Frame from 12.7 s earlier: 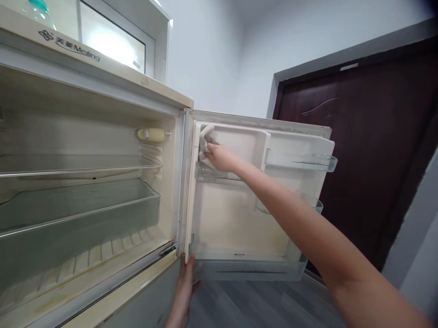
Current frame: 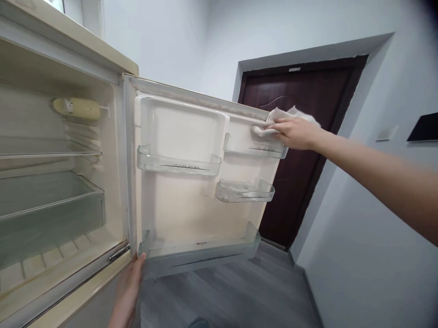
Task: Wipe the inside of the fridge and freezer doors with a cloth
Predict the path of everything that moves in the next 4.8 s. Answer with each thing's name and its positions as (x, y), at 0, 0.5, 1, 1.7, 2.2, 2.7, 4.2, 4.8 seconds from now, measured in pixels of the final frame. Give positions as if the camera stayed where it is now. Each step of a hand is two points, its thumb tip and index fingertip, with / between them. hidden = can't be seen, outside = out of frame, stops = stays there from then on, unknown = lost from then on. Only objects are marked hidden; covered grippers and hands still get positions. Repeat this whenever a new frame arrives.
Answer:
white cleaning cloth: (284, 121) (243, 141) (266, 144) (269, 143) (257, 140) (244, 137) (258, 152) (265, 166)
right hand: (268, 132)/(264, 131) (233, 134)/(238, 141) (249, 144)/(256, 147) (259, 136)/(264, 145) unknown

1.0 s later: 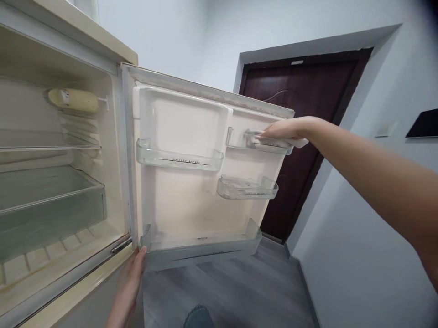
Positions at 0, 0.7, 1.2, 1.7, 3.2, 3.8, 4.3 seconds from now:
white cleaning cloth: (268, 139) (271, 138) (259, 135) (246, 132) (260, 146) (267, 161) (242, 161)
left hand: (142, 247)/(147, 244) (142, 246)/(142, 244) (151, 242)/(149, 239) (153, 243)/(149, 238) (155, 240)/(150, 237) (154, 241)/(153, 235) (150, 243)/(150, 238)
right hand: (251, 138)/(258, 142) (262, 131)/(266, 140) unknown

